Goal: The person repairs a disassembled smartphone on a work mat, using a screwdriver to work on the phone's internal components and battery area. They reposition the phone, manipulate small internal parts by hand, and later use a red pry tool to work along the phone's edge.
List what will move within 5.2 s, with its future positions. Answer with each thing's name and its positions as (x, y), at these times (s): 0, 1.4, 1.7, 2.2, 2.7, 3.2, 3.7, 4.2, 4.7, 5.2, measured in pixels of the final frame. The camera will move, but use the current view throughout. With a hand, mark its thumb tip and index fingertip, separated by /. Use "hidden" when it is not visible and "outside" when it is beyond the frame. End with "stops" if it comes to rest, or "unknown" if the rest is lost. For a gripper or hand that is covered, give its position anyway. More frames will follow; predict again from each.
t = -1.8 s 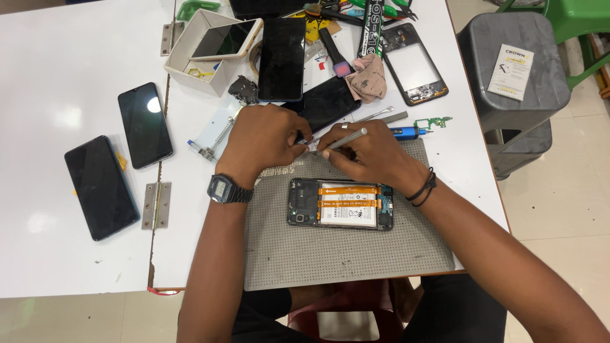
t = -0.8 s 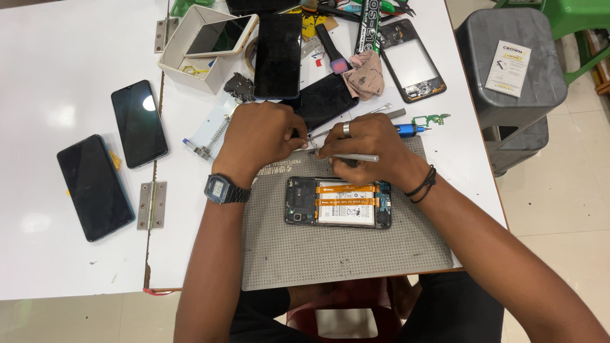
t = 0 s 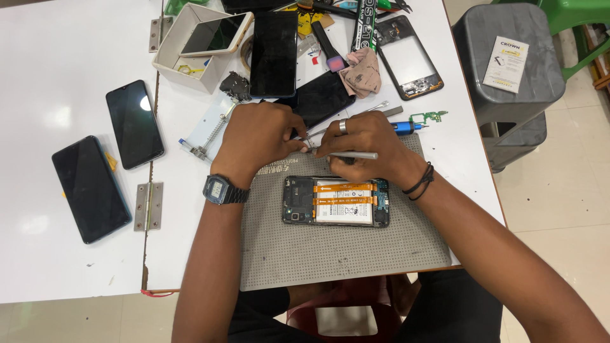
slim silver precision tool: (348, 154) (353, 146) (352, 146) (348, 147) (347, 147) (346, 147) (346, 147) (354, 141) (358, 136) (356, 136)
left hand: (301, 150)/(298, 137) (306, 150)/(303, 137) (304, 150)/(301, 137) (302, 153)/(302, 137) (299, 152)/(300, 136) (302, 152)/(301, 136) (303, 154)/(303, 136) (307, 146)/(307, 131) (311, 136)/(308, 127) (306, 143)/(311, 138)
right hand: (336, 157)/(322, 157) (338, 152)/(330, 149) (337, 153)/(329, 151) (334, 154)/(326, 151) (333, 154)/(325, 150) (333, 153)/(324, 149) (333, 153)/(325, 150) (338, 149)/(331, 144) (342, 145)/(336, 140) (336, 145)/(334, 141)

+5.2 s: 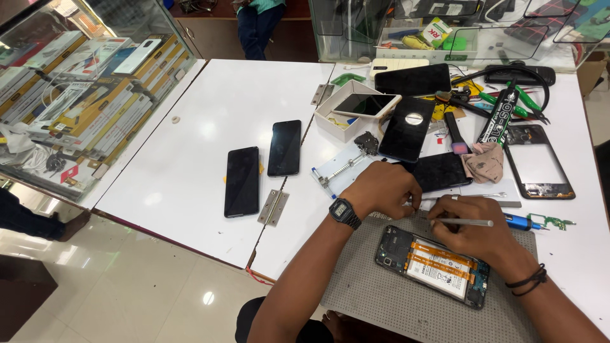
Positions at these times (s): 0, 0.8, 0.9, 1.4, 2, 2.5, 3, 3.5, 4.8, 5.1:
slim silver precision tool: (459, 221) (463, 223) (464, 223) (472, 243) (500, 290) (513, 290) (523, 278) (531, 282) (475, 241) (480, 238)
left hand: (407, 210)/(412, 207) (418, 207)/(415, 203) (419, 209)/(414, 204) (417, 226)/(414, 218) (435, 248)/(432, 232) (432, 241)/(429, 230) (432, 243)/(429, 232) (432, 242)/(427, 233) (421, 218)/(419, 213) (424, 218)/(421, 211)
right hand: (435, 222)/(434, 218) (441, 225)/(437, 222) (441, 226)/(438, 222) (447, 240)/(445, 235) (465, 264)/(460, 260) (476, 271)/(468, 266) (474, 268)/(472, 266) (484, 274)/(478, 271) (452, 243)/(449, 234) (454, 240)/(452, 232)

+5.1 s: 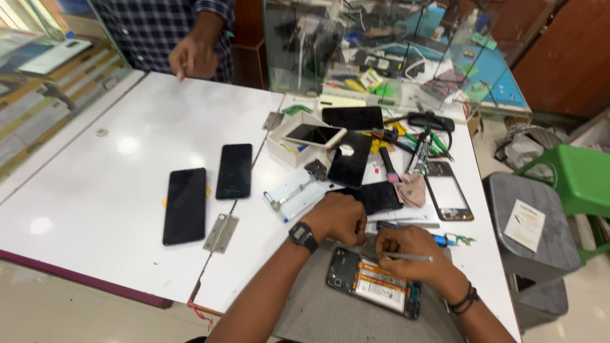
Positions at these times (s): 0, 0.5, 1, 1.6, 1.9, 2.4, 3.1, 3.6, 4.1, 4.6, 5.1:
left hand: (361, 240)/(358, 234) (357, 240)/(353, 236) (361, 242)/(355, 237) (357, 238)/(354, 236) (357, 238)/(357, 236) (359, 242)/(359, 238) (356, 249)/(361, 246) (357, 248)/(363, 245) (359, 248)/(363, 245) (356, 250)/(359, 247) (355, 251)/(358, 248)
right hand: (385, 259)/(383, 252) (386, 258)/(383, 254) (384, 260)/(382, 256) (385, 257)/(383, 253) (382, 255)/(382, 253) (385, 253)/(386, 252) (388, 264)/(387, 259) (384, 261)/(386, 259) (383, 263)/(383, 261) (384, 268)/(379, 269) (393, 265)/(384, 263)

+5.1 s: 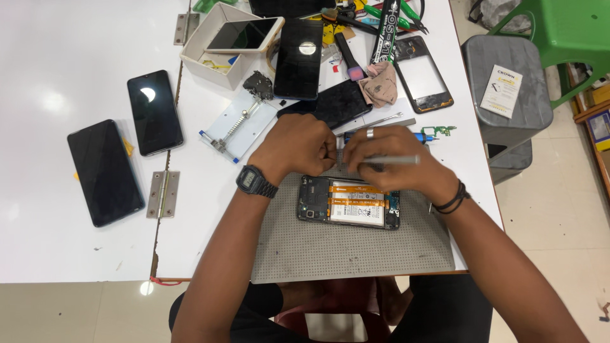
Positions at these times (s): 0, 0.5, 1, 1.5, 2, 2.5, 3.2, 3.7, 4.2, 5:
opened smartphone with exposed battery: (348, 203) (348, 203) (350, 198) (326, 191) stops
slim silver precision tool: (386, 160) (402, 141) (393, 208) (389, 180) (441, 79) (405, 83) (404, 102) stops
red tweezers-style pry tool: hidden hidden hidden hidden hidden hidden hidden hidden outside (439, 165)
left hand: (324, 165)/(326, 160) (325, 166)/(316, 160) (315, 156)/(316, 151) (320, 150)/(320, 144) (300, 86)/(297, 75) (298, 87)/(293, 79) (318, 86)/(312, 89) (323, 97)/(316, 98) (318, 98)/(312, 100) (325, 102)/(317, 104)
right hand: (365, 170)/(355, 170) (365, 141)/(364, 136) (368, 227)/(367, 186) (366, 181)/(359, 154) (414, 60)/(415, 44) (414, 78)/(403, 46) outside outside outside (422, 178)/(419, 167)

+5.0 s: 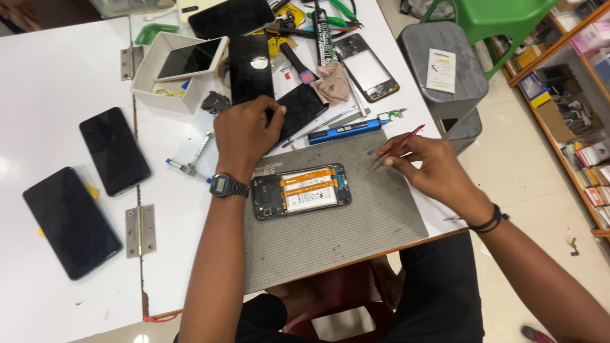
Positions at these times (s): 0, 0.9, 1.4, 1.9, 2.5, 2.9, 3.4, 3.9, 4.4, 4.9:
red tweezers-style pry tool: (398, 146) (368, 140) (371, 142) (376, 140) (377, 140) (377, 141) (377, 142) (379, 139) (377, 145) (379, 145)
left hand: (283, 109)/(276, 112) (295, 136)/(285, 131) (313, 167)/(302, 153) (323, 179)/(299, 173) (342, 220)/(318, 176) (346, 228)/(328, 174) (346, 232)/(328, 173) (339, 214)/(310, 163) stops
right hand: (386, 161)/(382, 152) (348, 142)/(356, 143) (358, 154)/(351, 155) (367, 157)/(359, 161) (366, 157)/(359, 161) (363, 158)/(360, 162) (364, 160)/(361, 162) (363, 156)/(357, 157) (362, 162)/(359, 160) (362, 162)/(359, 161)

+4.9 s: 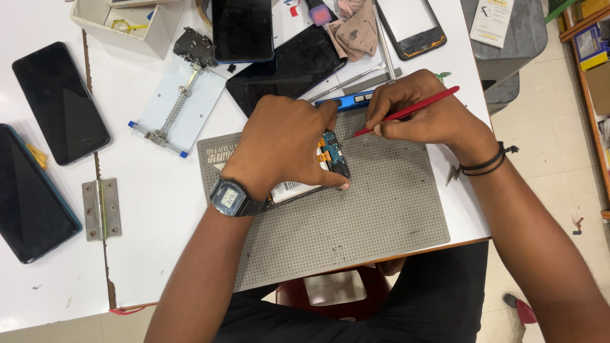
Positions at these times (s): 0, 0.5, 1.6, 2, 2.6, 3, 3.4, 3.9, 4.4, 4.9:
red tweezers-style pry tool: (405, 111) (399, 113) (404, 106) (400, 126) (404, 136) (406, 116) (407, 115) (421, 100) (420, 100) (414, 94)
left hand: (344, 194)/(317, 128) (341, 191)/(316, 128) (344, 173)/(321, 113) (344, 184)/(318, 123) (345, 185)/(321, 120) (344, 188)/(319, 122) (345, 186)/(318, 122) (342, 119)/(332, 108) (338, 115)/(329, 111) (338, 111)/(329, 105)
right hand: (380, 131)/(376, 129) (376, 133)/(375, 131) (381, 124)/(367, 117) (374, 139)/(363, 131) (377, 148)/(368, 136) (378, 136)/(366, 125) (378, 132)/(365, 121) (383, 112)/(379, 105) (382, 113)/(378, 101) (370, 106)/(366, 94)

